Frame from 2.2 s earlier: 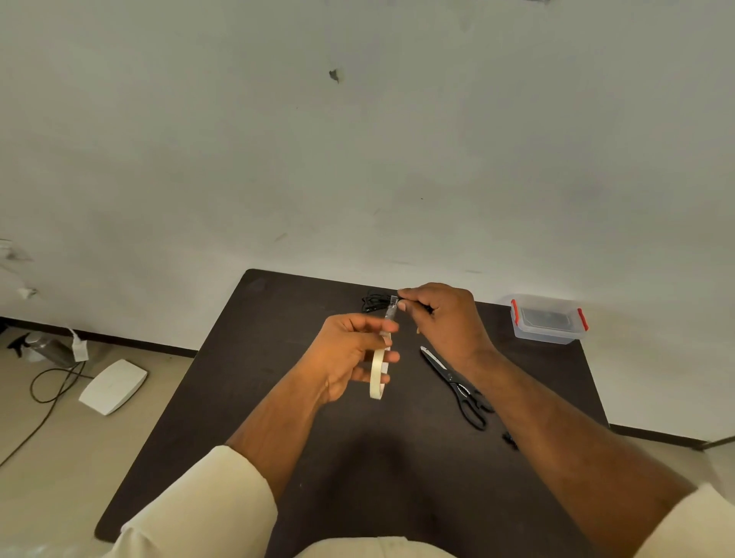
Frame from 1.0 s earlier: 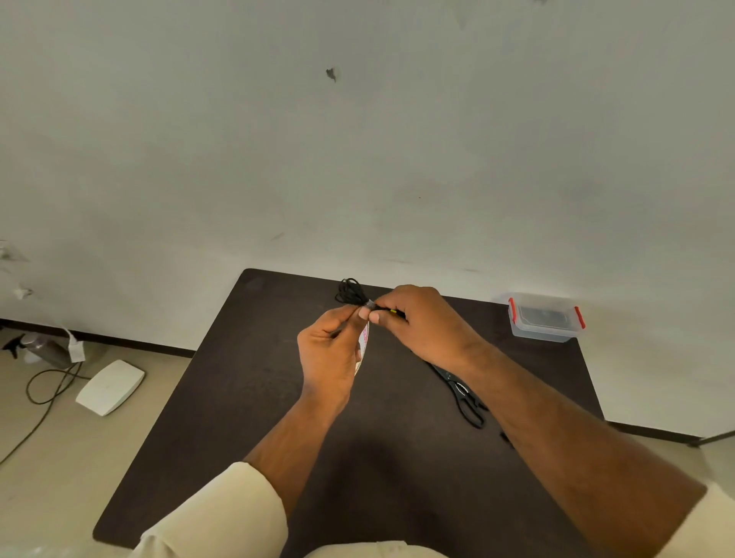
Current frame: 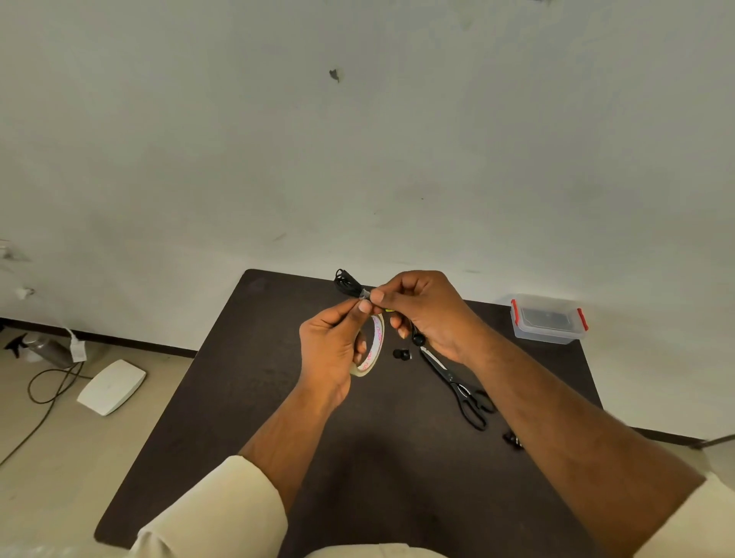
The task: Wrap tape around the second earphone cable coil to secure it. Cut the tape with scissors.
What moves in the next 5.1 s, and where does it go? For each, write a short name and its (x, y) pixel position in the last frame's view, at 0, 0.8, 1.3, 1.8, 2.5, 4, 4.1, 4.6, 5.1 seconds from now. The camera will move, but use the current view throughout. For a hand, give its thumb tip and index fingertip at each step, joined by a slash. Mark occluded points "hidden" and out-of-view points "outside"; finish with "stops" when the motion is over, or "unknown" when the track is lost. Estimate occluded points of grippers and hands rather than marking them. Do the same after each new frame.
roll of clear tape: (367, 344) (364, 341) (369, 353) (373, 366) (404, 395) (397, 397) (397, 397) (399, 393) (405, 390)
coiled black earphones with loose earbuds: (370, 295) (360, 288) (361, 295) (393, 328) (411, 358) (396, 353) (395, 352) stops
black-handled scissors: (456, 385) (456, 385) (456, 385) (456, 385) (464, 374) (521, 378) (520, 377) stops
left hand: (366, 304)/(371, 299) (364, 296)/(369, 294) (362, 305)/(365, 301) (388, 328)/(391, 320) (409, 351)/(408, 361) (395, 341)/(395, 359) (395, 342)/(395, 360) (400, 337)/(401, 351) (393, 334)/(392, 350)
right hand: (370, 299)/(371, 298) (381, 298)/(377, 286) (371, 296)/(361, 310) (392, 327)/(390, 346) (473, 407)/(477, 403) (483, 384)/(490, 400) (477, 382)/(488, 397) (471, 382)/(491, 394) (456, 390)/(483, 400)

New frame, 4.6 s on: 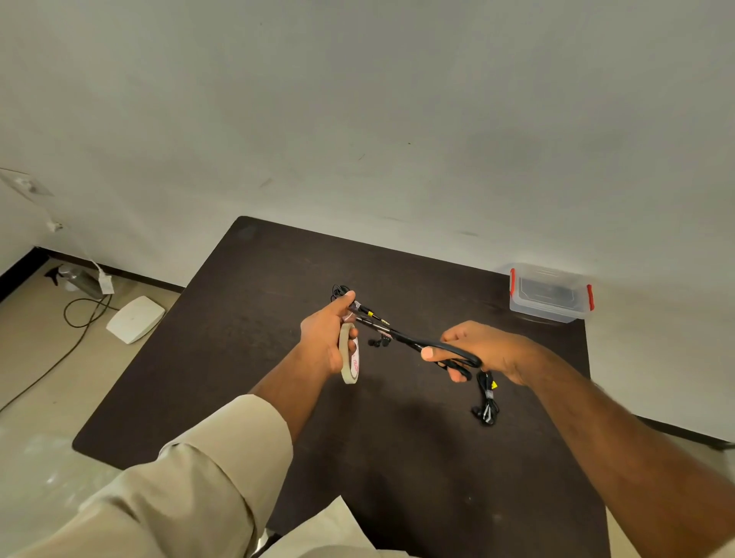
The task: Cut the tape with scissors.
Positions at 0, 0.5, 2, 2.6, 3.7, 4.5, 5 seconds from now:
roll of clear tape: (349, 353) (359, 351) (347, 344) (351, 350) (355, 355) (364, 374) (403, 378)
coiled black earphones with loose earbuds: (357, 306) (354, 306) (361, 297) (362, 304) (361, 311) (382, 332) (427, 335)
black-handled scissors: (413, 344) (407, 351) (416, 345) (398, 350) (427, 339) (417, 360) (417, 360)
left hand: (358, 296)/(359, 311) (353, 292)/(352, 309) (358, 286)/(360, 303) (364, 291)/(361, 309) (363, 303)/(359, 316) (386, 327)/(379, 334) (431, 331)/(423, 338)
right hand: (417, 350)/(441, 365) (394, 357)/(429, 371) (420, 355)/(436, 370) (390, 368)/(427, 375) (417, 348)/(442, 359) (404, 335)/(402, 332) (424, 348)/(423, 338)

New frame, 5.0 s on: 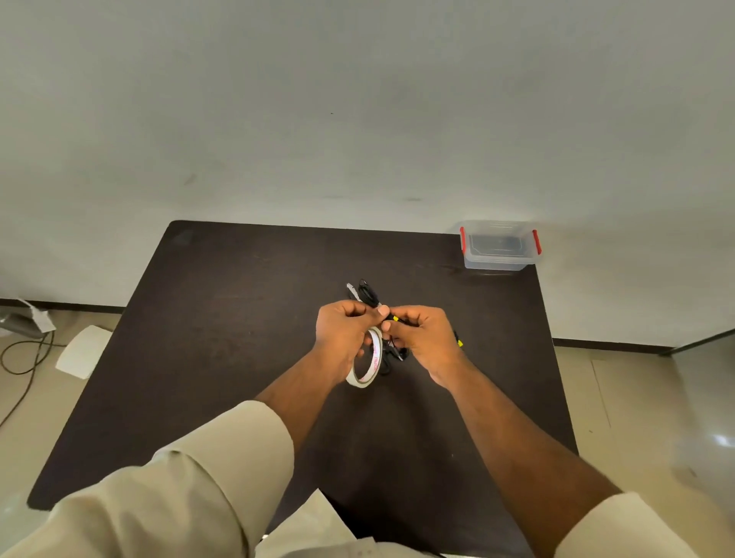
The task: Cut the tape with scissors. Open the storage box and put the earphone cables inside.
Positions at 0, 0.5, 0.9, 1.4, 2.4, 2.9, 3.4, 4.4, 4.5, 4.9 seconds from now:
roll of clear tape: (366, 358) (378, 330) (398, 304) (392, 251) stops
coiled black earphones with loose earbuds: (384, 311) (442, 343) (436, 355) stops
clear plastic box with red latches: (500, 250) (500, 250) (500, 250) (500, 250) (494, 247) (462, 263) (327, 384) (308, 403) (307, 402) (306, 398)
clear plastic box lid: (501, 240) (501, 240) (501, 240) (501, 240) (495, 238) (463, 258) (326, 381) (307, 400) (307, 399) (303, 389)
left hand: (386, 305)/(380, 314) (386, 337)/(380, 304) (406, 318)/(406, 266) (397, 274)/(428, 241) (475, 245)/(468, 229) (430, 263)/(425, 254) (274, 386)/(279, 383) (265, 399)/(275, 389) (267, 397)/(275, 388) (257, 391)/(260, 368)
right hand: (382, 324)/(377, 315) (438, 355)/(441, 351) (439, 333)/(446, 335) (436, 269)/(439, 267) (512, 242)/(521, 228) (502, 260)/(499, 256) (369, 384)/(372, 376) (353, 409)/(356, 408) (356, 411)/(358, 408) (359, 399)/(348, 394)

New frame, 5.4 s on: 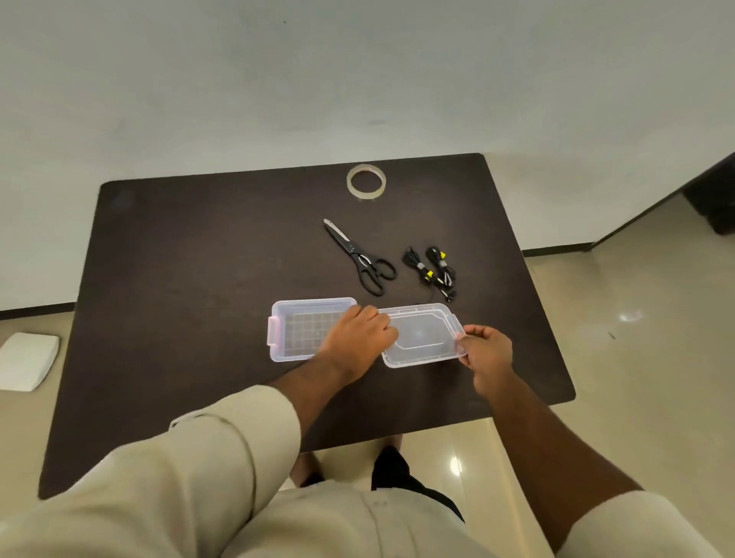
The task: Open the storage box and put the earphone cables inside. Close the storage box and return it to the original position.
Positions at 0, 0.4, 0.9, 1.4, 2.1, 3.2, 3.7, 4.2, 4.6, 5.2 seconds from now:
coiled black earphones with loose earbuds: (423, 269) (423, 269) (430, 276) (395, 255) (312, 326) (303, 333) stops
coiled black earphones with yellow tag: (442, 266) (442, 266) (442, 262) (422, 242) (320, 294) (303, 323) (312, 318) stops
clear plastic box lid: (421, 335) (430, 340) (429, 338) (429, 338) (429, 338) (429, 338) (425, 341) (428, 341) (412, 292) (307, 318)
left hand: (375, 339)/(386, 337) (383, 344)/(394, 345) (420, 267)/(429, 262) (379, 251)/(386, 251) (292, 323)/(302, 324) (260, 327)/(273, 315) (355, 331)/(362, 325) (404, 337)/(378, 319) (360, 292)/(361, 291) (262, 336)/(266, 312)
right hand: (458, 345)/(460, 333) (471, 351)/(472, 347) (444, 266)/(453, 272) (426, 240)/(431, 252) (325, 302)/(329, 310) (319, 318)/(310, 313) (408, 320)/(404, 319) (475, 334)/(474, 329) (453, 266)/(451, 272) (355, 319)/(349, 318)

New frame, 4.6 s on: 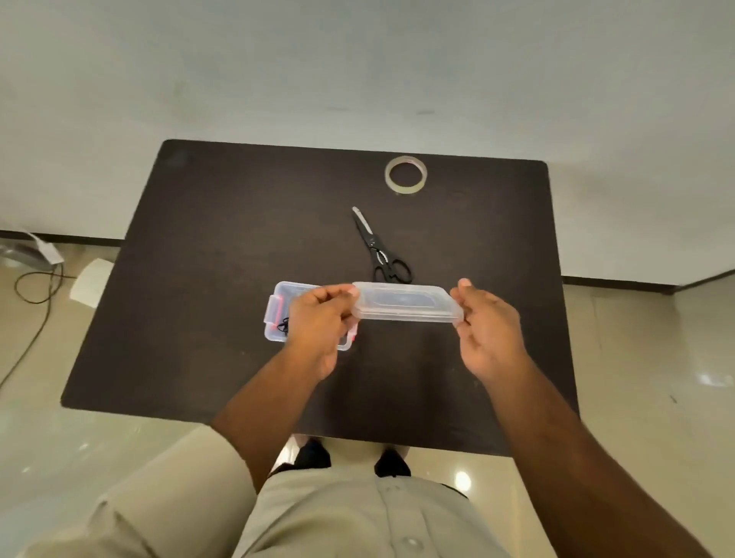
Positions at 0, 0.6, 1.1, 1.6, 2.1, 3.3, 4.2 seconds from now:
coiled black earphones with loose earbuds: (284, 327) (284, 327) (284, 327) (284, 327) (303, 307) (516, 160) (492, 154)
coiled black earphones with yellow tag: (314, 304) (314, 304) (314, 304) (314, 304) (313, 296) (514, 154) (493, 144)
clear plastic box with red latches: (308, 315) (308, 315) (307, 317) (307, 317) (307, 309) (520, 162) (500, 156)
clear plastic box lid: (407, 303) (302, 305) (306, 313) (306, 313) (306, 304) (522, 153) (502, 146)
left hand: (353, 291)/(352, 290) (257, 312)/(266, 289) (264, 314)/(268, 316) (271, 313)/(272, 310) (269, 302)/(268, 310) (484, 164)/(479, 165) (338, 258)/(338, 245)
right hand: (461, 285)/(456, 290) (351, 316)/(345, 314) (356, 323)/(353, 320) (349, 318)/(349, 321) (359, 314)/(352, 322) (551, 162)/(558, 166) (370, 265)/(379, 259)

